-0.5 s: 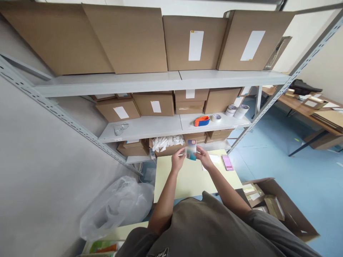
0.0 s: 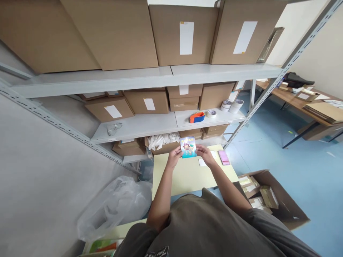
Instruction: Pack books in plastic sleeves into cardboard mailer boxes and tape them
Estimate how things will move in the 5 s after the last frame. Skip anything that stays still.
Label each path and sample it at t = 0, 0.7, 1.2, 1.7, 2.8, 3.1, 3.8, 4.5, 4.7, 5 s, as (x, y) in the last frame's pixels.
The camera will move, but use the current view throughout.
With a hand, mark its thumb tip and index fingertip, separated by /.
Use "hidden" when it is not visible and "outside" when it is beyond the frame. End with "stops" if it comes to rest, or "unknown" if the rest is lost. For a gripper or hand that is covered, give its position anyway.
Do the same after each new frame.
small colorful book: (188, 147) (188, 151) (187, 154) (187, 160) (164, 163) stops
orange and blue tape dispenser: (197, 118) (197, 118) (197, 118) (197, 118) (197, 118) (197, 118) (197, 118) (196, 117) (198, 116) (205, 127)
left hand: (184, 152)/(183, 145) (184, 155)/(182, 148) (189, 159)/(186, 153) (184, 161)/(182, 157) unknown
right hand: (195, 151)/(194, 145) (193, 155)/(192, 150) (189, 160)/(188, 155) (190, 162)/(192, 160) (166, 169)/(166, 168) (165, 169)/(164, 166) (205, 141)/(203, 136) (200, 120)/(197, 117) (201, 120)/(199, 118) (208, 131)/(206, 130)

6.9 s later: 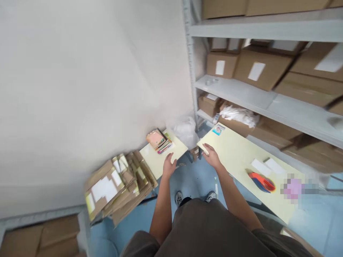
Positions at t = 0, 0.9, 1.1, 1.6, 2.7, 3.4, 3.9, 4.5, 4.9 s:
cardboard mailer box with white labels: (103, 188) (83, 202) (76, 209) (47, 222) (212, 137) (235, 123) (236, 124) (242, 130) (231, 136)
left hand: (176, 160)/(175, 153) (104, 207)/(99, 206) (99, 213)/(98, 212) (71, 232)/(75, 227) (190, 151)/(190, 139) (213, 133)/(219, 127) (215, 132)/(219, 126) (217, 136)/(220, 129) (228, 149)/(225, 138)
right hand: (204, 153)/(202, 145) (122, 193)/(121, 186) (121, 195)/(119, 190) (105, 197)/(109, 184) (228, 157)/(229, 146) (243, 153)/(250, 147) (242, 153)/(248, 147) (247, 157)/(252, 150) (226, 159)/(231, 151)

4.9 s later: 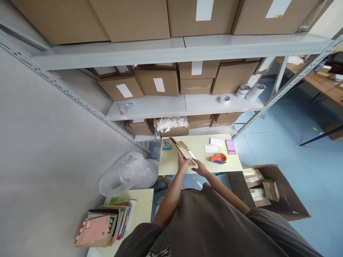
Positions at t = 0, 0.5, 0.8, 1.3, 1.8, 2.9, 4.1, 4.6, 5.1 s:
cardboard mailer box with white labels: (184, 151) (189, 153) (187, 152) (187, 153) (189, 155) (189, 160) (189, 155) stops
left hand: (189, 158)/(180, 151) (179, 148)/(173, 138) (179, 155)/(175, 148) (179, 160)/(174, 151) (180, 158)/(179, 154) (182, 158)/(180, 155) (182, 150)/(178, 148) unknown
right hand: (194, 168)/(192, 158) (205, 159)/(203, 156) (200, 153)/(200, 147) (201, 150)/(200, 148) unknown

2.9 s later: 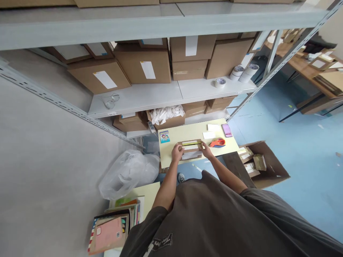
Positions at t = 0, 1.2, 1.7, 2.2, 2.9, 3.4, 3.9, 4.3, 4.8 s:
orange and blue tape dispenser: (217, 143) (217, 143) (219, 141) (217, 142) (199, 140) (199, 141) (197, 140) stops
left hand: (184, 149)/(182, 145) (182, 141)/(177, 139) unknown
right hand: (199, 148)/(200, 141) (205, 144)/(203, 137) (224, 142)/(220, 136) (218, 145)/(217, 142) (200, 143)/(201, 142) (200, 144)/(201, 142) (196, 141)/(200, 141) (196, 142)/(202, 142) (193, 143)/(198, 142)

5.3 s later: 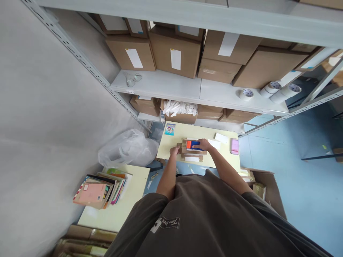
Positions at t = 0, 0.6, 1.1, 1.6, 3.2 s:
left hand: (181, 145)/(179, 148) (182, 146)/(181, 142) (181, 146)/(181, 145) (179, 145)/(178, 146) (186, 151)/(187, 140)

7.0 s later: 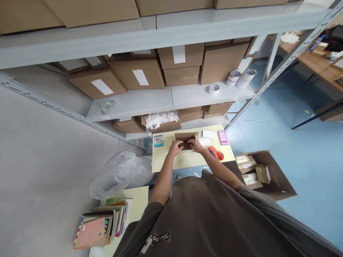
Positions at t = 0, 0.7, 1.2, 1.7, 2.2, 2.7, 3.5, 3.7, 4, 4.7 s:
cardboard mailer box with white labels: (186, 141) (184, 145) (189, 133) (190, 131) (195, 131) stops
large translucent plastic bag: (121, 176) (121, 176) (121, 176) (121, 176) (121, 176) (121, 176) (121, 176) (123, 175) (121, 177) (111, 181)
clear plastic sleeve: hidden hidden hidden hidden hidden hidden hidden hidden (132, 178) (112, 179)
left hand: (183, 148)/(182, 141) (174, 154)/(175, 147) (183, 142)/(182, 135) (179, 142)/(176, 135) (149, 167)/(144, 161) (120, 189)/(114, 185) (119, 178)/(115, 174) (122, 177)/(118, 175) (118, 179)/(114, 177) (109, 182)/(107, 182)
right hand: (192, 146)/(188, 141) (192, 153)/(191, 142) (197, 138)/(197, 129) (191, 135)/(191, 128) (164, 147)/(161, 141) (131, 173)/(127, 168) unknown

